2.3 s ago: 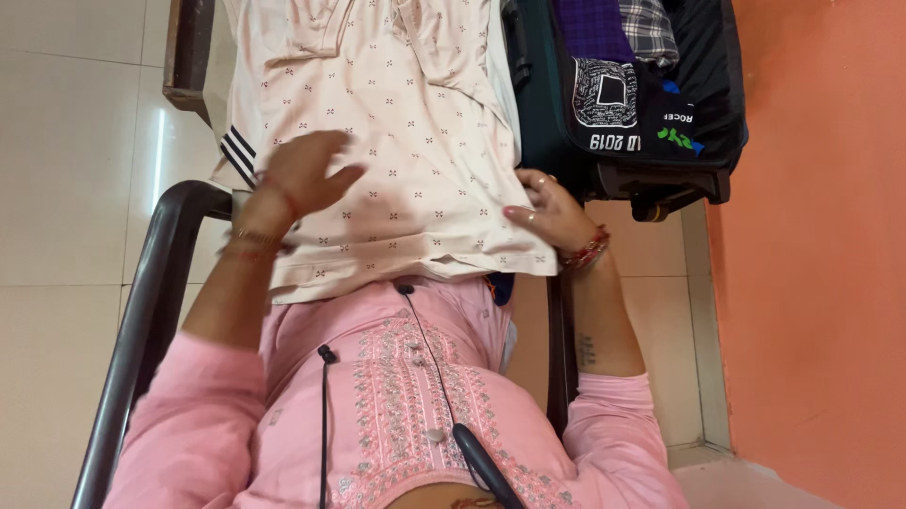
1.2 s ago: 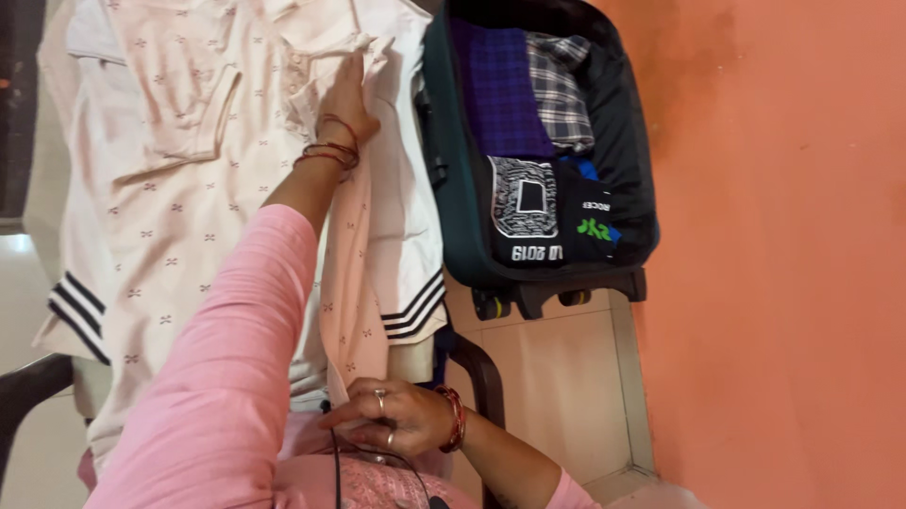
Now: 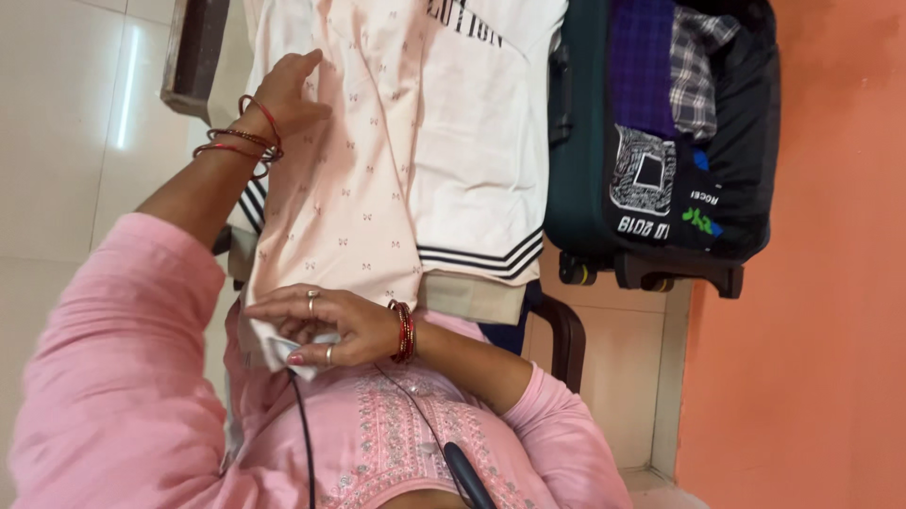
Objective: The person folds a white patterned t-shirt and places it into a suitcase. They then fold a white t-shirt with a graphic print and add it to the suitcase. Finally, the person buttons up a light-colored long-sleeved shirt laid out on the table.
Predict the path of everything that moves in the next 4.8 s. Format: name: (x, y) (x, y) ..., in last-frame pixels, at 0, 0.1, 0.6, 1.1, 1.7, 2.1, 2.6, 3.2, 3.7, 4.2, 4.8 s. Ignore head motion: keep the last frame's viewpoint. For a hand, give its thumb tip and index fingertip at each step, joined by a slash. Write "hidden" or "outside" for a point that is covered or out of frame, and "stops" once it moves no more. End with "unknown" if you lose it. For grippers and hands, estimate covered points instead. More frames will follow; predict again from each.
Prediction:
cream patterned t-shirt: (344, 148) (341, 162) (325, 213) (332, 252) (359, 232) (360, 240) (361, 248) (360, 250) (363, 244) (365, 245) (373, 199)
left hand: (323, 113)/(315, 54) (318, 148)/(301, 79) (295, 292)/(262, 239) (291, 349)/(296, 320) (287, 358)/(283, 331) (278, 355)/(253, 320) (281, 416)/(323, 368) (286, 386)/(296, 375) (267, 396)/(296, 378) (306, 366)/(298, 354) (330, 265)/(297, 231)
right hand: (289, 362)/(249, 313) (297, 389)/(247, 332) (394, 315)/(414, 293) (413, 353)/(413, 315) (431, 385)/(417, 361) (437, 400)/(393, 360) (441, 361)/(408, 345) (438, 351)/(424, 333) (436, 371)/(420, 353) (460, 372)/(434, 360) (439, 261)/(451, 231)

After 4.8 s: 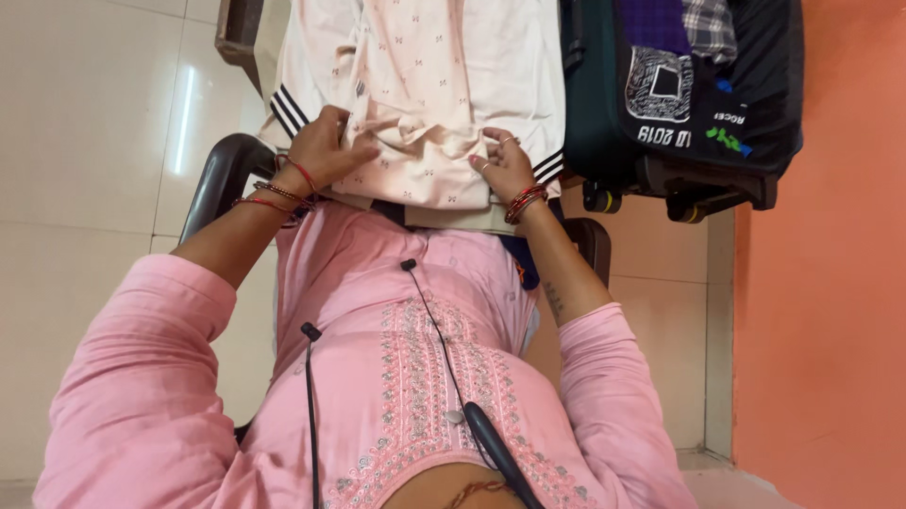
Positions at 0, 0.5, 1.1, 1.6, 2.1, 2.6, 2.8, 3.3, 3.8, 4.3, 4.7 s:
cream patterned t-shirt: (411, 88) (408, 88) (405, 88) (409, 86) (417, 90) (431, 86) (429, 89) (427, 89) (418, 77) stops
left hand: (373, 148)/(342, 121) (359, 105)/(324, 79) (385, 134)/(358, 79) (355, 209)/(360, 152) (349, 180)/(348, 173) (366, 75)/(347, 77) (367, 120)/(349, 90) (371, 136)/(361, 83) (377, 138)/(369, 80) (390, 167)/(382, 110) (374, 144)/(376, 135)
right hand: (473, 157)/(483, 130) (465, 133)/(493, 99) (431, 210)/(444, 138) (477, 197)/(443, 151) (500, 189)/(476, 170) (504, 132)/(509, 122) (495, 143)/(496, 121) (481, 144)/(500, 110) (488, 151)/(485, 111) (446, 179)/(453, 135) (481, 165)/(466, 140)

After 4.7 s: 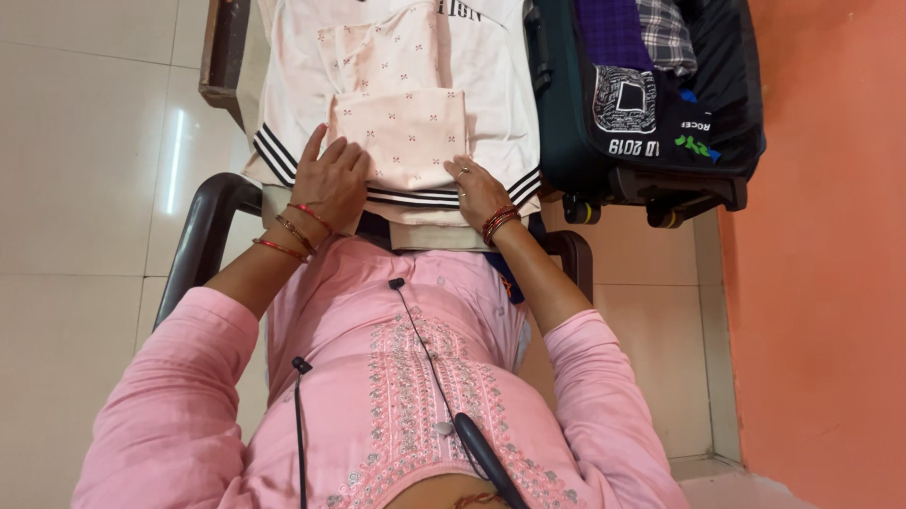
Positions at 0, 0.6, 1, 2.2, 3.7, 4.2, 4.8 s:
cream patterned t-shirt: (395, 106) (418, 156) (424, 150) (427, 176) (418, 147) (414, 149) (404, 150)
left hand: (357, 173)/(359, 165) (369, 225)/(358, 221) (372, 193)/(366, 185) (355, 201)/(372, 185) (467, 173)/(451, 129) (425, 160)/(406, 146) (376, 155)/(331, 132)
right hand: (463, 184)/(446, 162) (495, 215)/(483, 211) (487, 194)/(477, 180) (494, 212)/(484, 197) (471, 168)/(483, 133) (474, 160)/(481, 154) (444, 124)/(465, 127)

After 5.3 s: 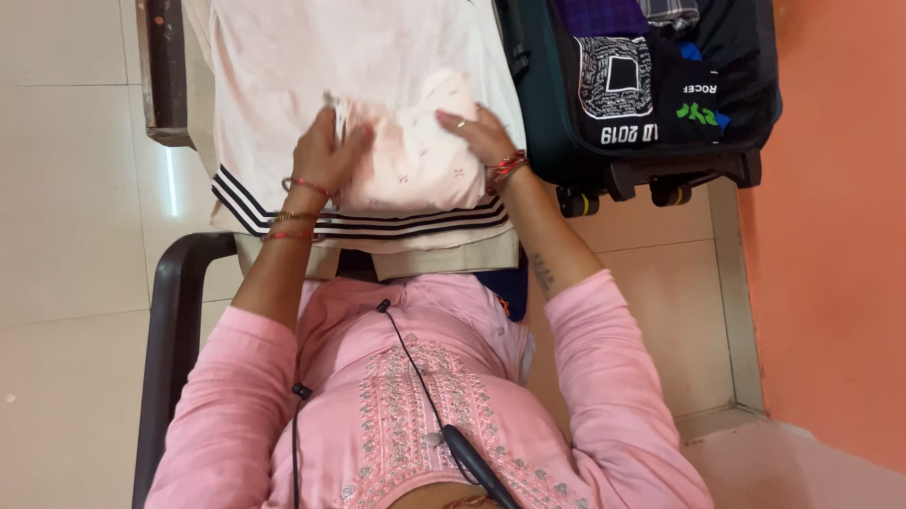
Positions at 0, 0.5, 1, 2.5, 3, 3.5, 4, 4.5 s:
cream patterned t-shirt: (406, 153) (432, 129) (433, 120) (721, 78) (696, 91) (689, 95) (705, 100) (705, 100)
left hand: (366, 127)/(346, 127) (374, 142)/(332, 146) (406, 98)/(416, 95) (659, 121)/(701, 72) (659, 173)/(661, 82) (629, 118)/(626, 54) (423, 196)/(381, 125) (396, 252)/(366, 166)
right hand: (441, 115)/(441, 106) (476, 130)/(488, 117) (478, 112)/(483, 97) (746, 115)/(766, 81) (653, 139)/(704, 90) (647, 147)/(694, 90) (559, 113)/(586, 60) (480, 245)/(463, 180)

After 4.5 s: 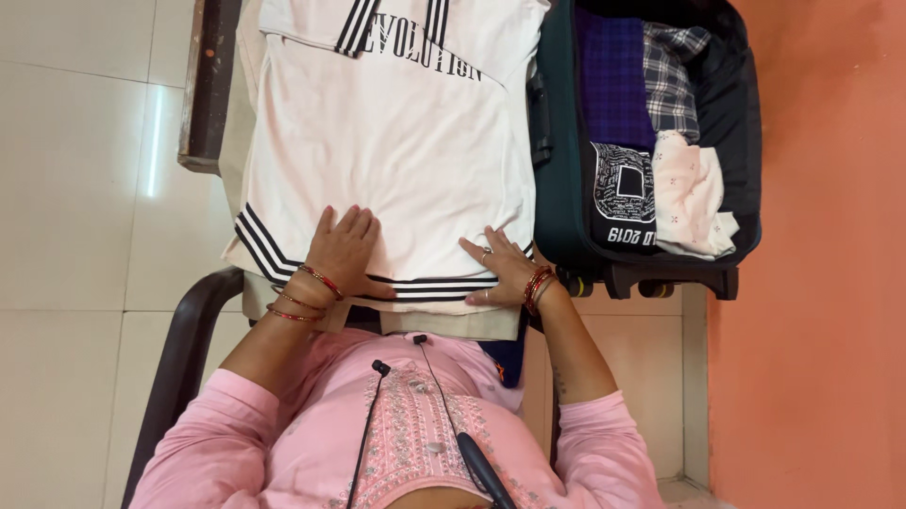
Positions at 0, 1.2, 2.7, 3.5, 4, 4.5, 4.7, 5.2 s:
left hand: (388, 303)/(371, 216) (439, 194)/(412, 139) (446, 199)/(426, 147) (368, 64)/(353, 30) (365, 0)/outside (383, 79)/(340, 35) (382, 154)/(339, 94) (346, 236)/(294, 189)
right hand: (470, 304)/(461, 239) (486, 251)/(494, 229) (389, 78)/(401, 40) (443, 151)/(461, 111) (441, 143)/(458, 103) (439, 146)/(456, 106) (437, 149)/(454, 109) (443, 204)/(457, 164)

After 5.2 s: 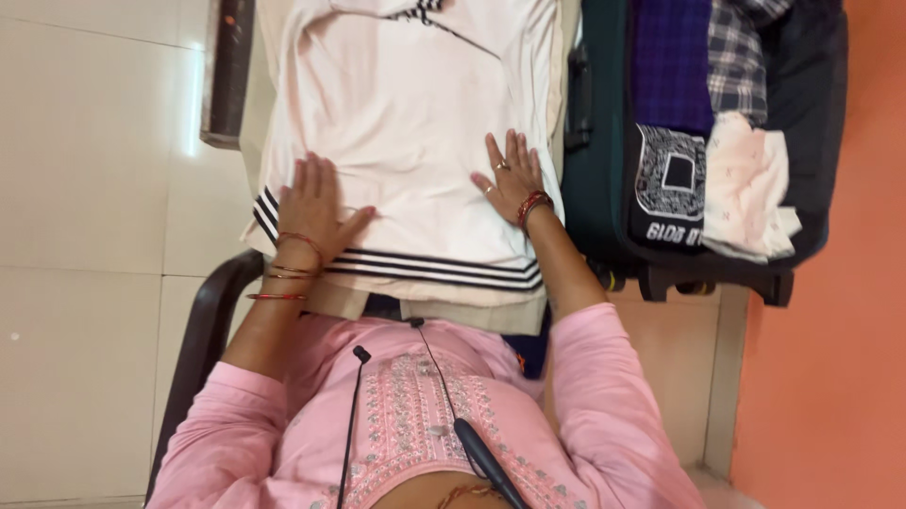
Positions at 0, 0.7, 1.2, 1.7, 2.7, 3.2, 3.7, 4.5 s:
white graphic t-shirt with black stripes: (411, 99) (420, 125) (444, 119) (451, 98) (459, 69) (496, 66) (488, 78) (477, 97)
left hand: (372, 210)/(321, 159) (294, 205)/(275, 204) (391, 192)/(380, 186) (445, 207)/(439, 194) (423, 1)/outside (565, 31)/outside (476, 162)/(470, 148) (406, 217)/(414, 211)
right hand: (474, 179)/(492, 137) (536, 255)/(573, 228) (505, 216)/(515, 206) (449, 229)/(455, 200) (465, 238)/(465, 200) (478, 243)/(488, 211) (466, 256)/(483, 228) (508, 261)/(504, 253)

